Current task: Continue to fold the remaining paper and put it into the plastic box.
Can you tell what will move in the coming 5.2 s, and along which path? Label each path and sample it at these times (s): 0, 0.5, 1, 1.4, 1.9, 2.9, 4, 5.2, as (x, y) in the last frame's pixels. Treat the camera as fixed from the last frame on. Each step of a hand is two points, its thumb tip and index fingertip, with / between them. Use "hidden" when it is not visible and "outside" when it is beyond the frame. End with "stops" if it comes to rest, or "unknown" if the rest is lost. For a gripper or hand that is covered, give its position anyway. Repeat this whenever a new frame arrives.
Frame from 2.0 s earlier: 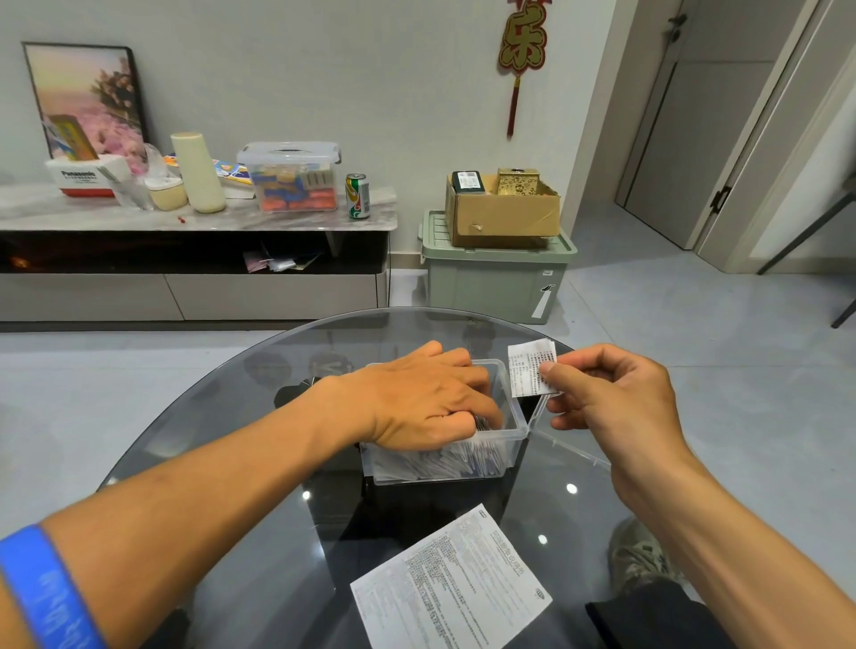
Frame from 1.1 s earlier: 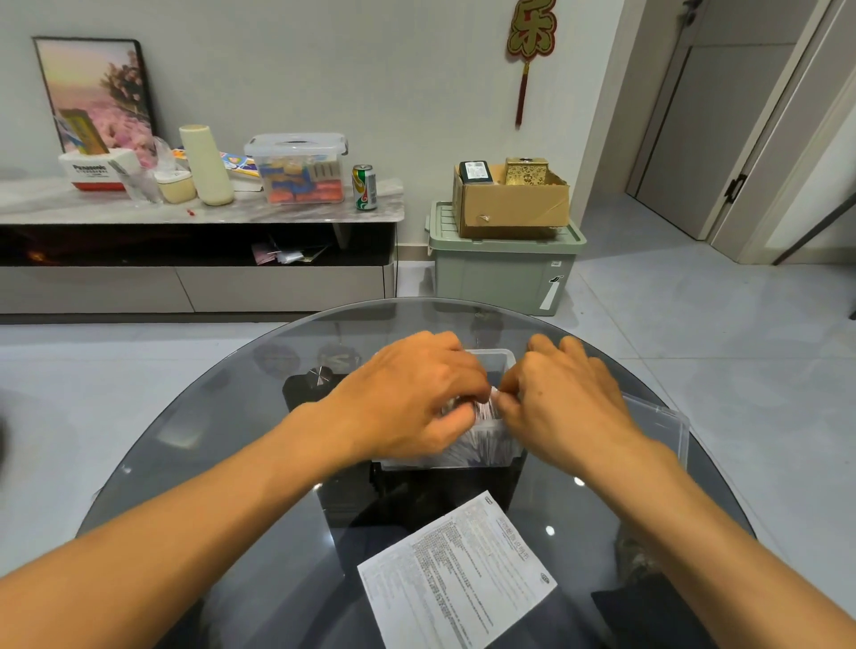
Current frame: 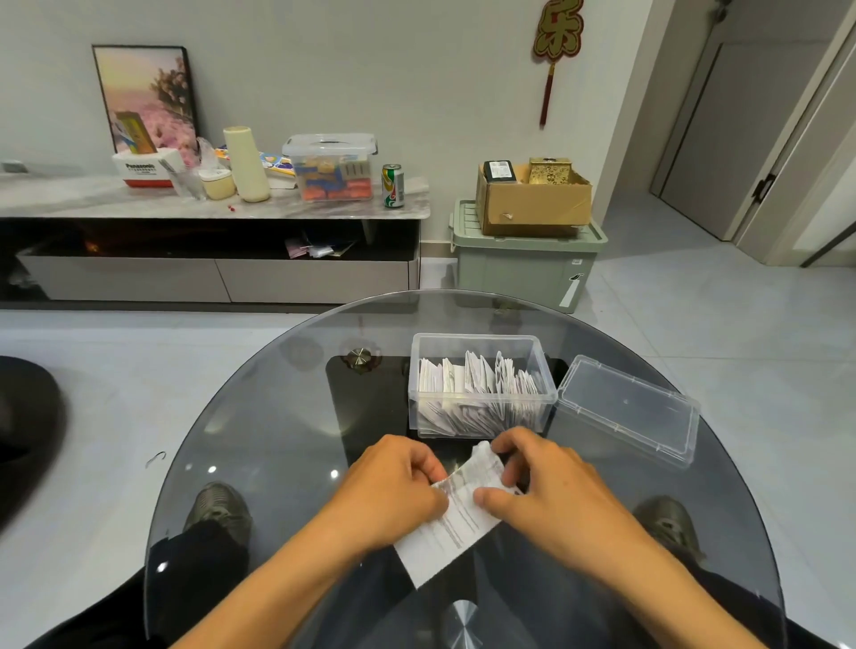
white printed paper sheet: (457, 513) (468, 430) (470, 432) (479, 439) (566, 376) (545, 391) (529, 404) hidden
clear plastic box of folded papers: (480, 388) (480, 388) (480, 388) (480, 388) (476, 384) (464, 479) (462, 478) (451, 482)
left hand: (443, 501)/(449, 491) (468, 440)/(462, 406) (424, 419)/(450, 425) (482, 420)/(490, 429) (444, 373)/(440, 364) (521, 453)/(519, 428) (521, 448)/(493, 455) (518, 448)/(492, 453)
right hand: (469, 487)/(485, 452) (481, 452)/(476, 443) (529, 424)/(504, 423) (489, 445)/(488, 409) (570, 369)/(562, 387) (555, 381)/(552, 396) (538, 392)/(530, 396) (496, 420)/(499, 422)

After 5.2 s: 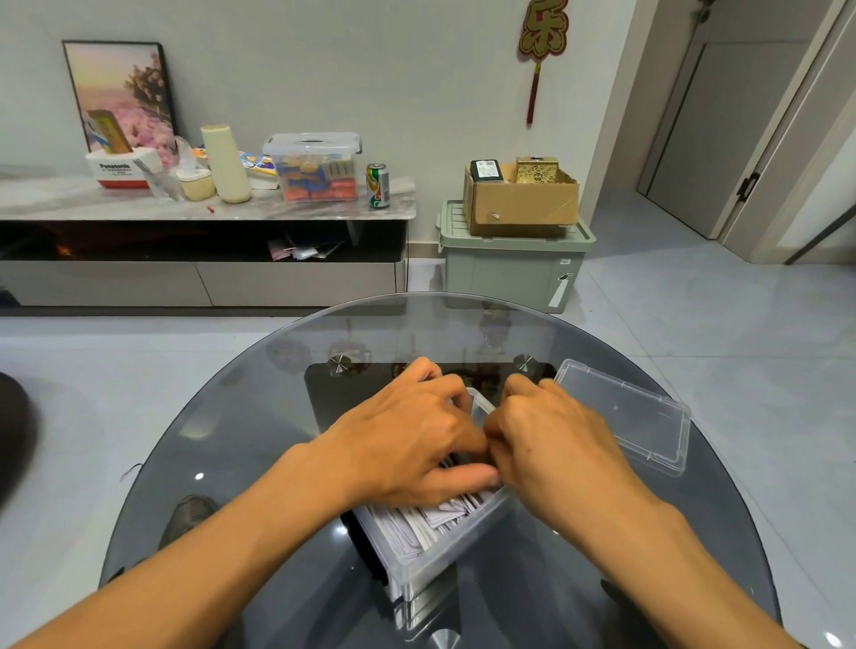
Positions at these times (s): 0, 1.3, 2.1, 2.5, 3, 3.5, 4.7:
small folded printed paper: hidden hidden (453, 385) (440, 404) (455, 402) (432, 458) (372, 441)
clear plastic box of folded papers: (432, 500) (410, 464) (409, 456) (409, 456) (409, 456) (409, 456) (399, 466)
left hand: (502, 464)/(475, 468) (410, 402)/(400, 404) (417, 484)/(442, 492) (421, 490)/(436, 490) (432, 493)/(427, 499) (416, 480)/(404, 491) (347, 407)/(361, 409)
right hand: (480, 433)/(483, 434) (423, 436)/(431, 421) (473, 399)/(468, 396) (468, 413)/(464, 396) (485, 417)/(480, 398) (459, 456)/(452, 451) (387, 454)/(368, 462)

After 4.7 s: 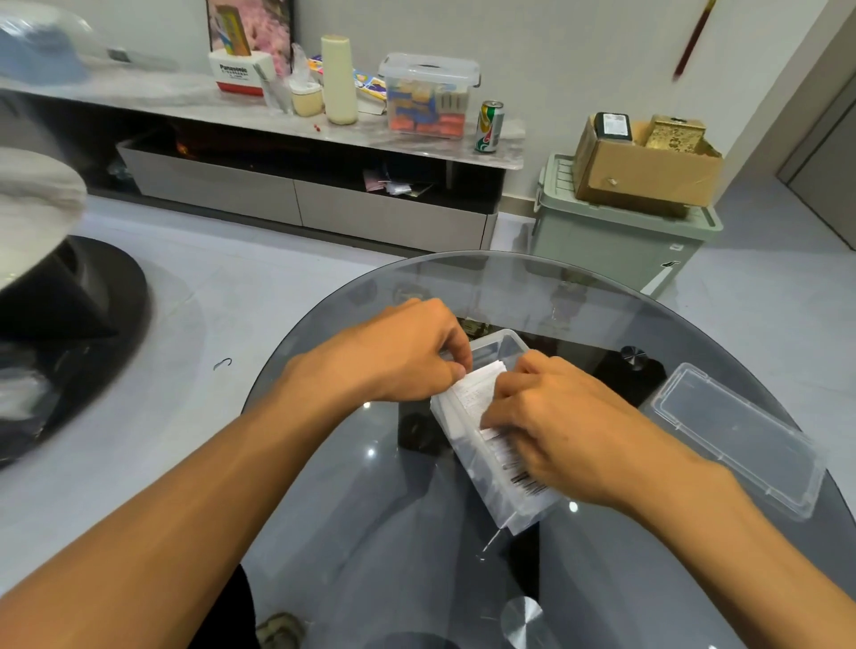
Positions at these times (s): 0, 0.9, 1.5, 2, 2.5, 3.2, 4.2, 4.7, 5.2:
clear plastic box of folded papers: (502, 435) (502, 431) (514, 433) (511, 433) (510, 434) (509, 434) (513, 437) (510, 430) (514, 397)
left hand: (461, 365)/(473, 370) (464, 363)/(471, 362) (470, 366)/(477, 364) (470, 366)/(477, 370) (475, 367)/(480, 367) (475, 365)/(481, 364) (480, 367)/(488, 368) (486, 366)/(483, 337) (460, 352)/(462, 344)
right hand: (499, 422)/(473, 424) (489, 405)/(487, 415) (476, 367)/(500, 401) (463, 395)/(507, 425) (486, 405)/(476, 387) (482, 416)/(467, 372) (500, 390)/(478, 380) (585, 493)/(525, 461) (647, 427)/(662, 386)

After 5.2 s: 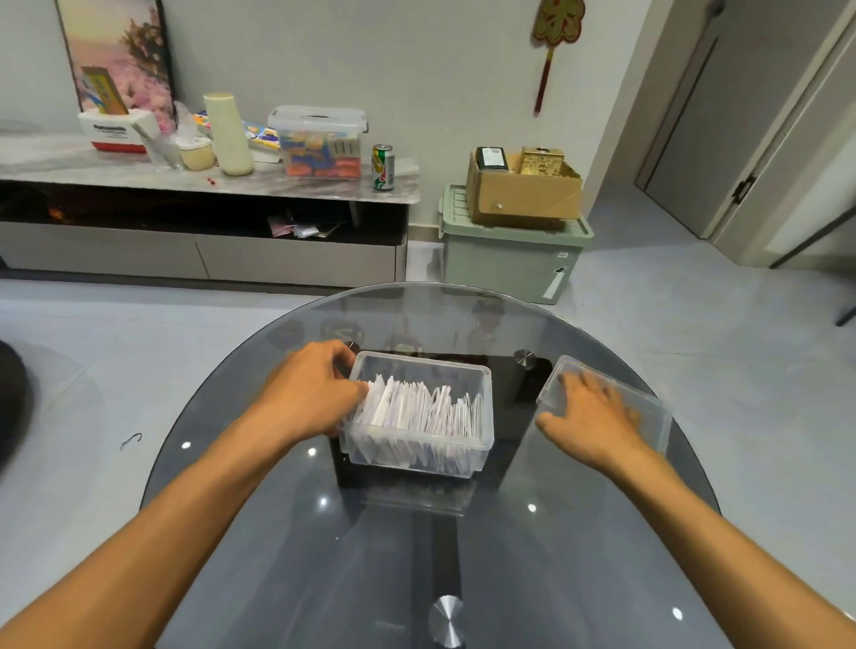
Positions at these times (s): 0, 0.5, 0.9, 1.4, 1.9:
clear plastic box of folded papers: (419, 415) (419, 405) (442, 408) (440, 411) (447, 389)
clear plastic lid: (605, 405) (551, 396) (497, 347) (442, 392) (450, 366)
left hand: (362, 384)/(363, 376) (365, 368)/(364, 372) (376, 362)/(390, 376) (395, 375)/(387, 364) (397, 365)/(386, 351)
right hand: (537, 417)/(546, 379) (538, 433)/(545, 388) (492, 400)/(503, 347) (442, 434)/(434, 365) (445, 403)/(439, 346)

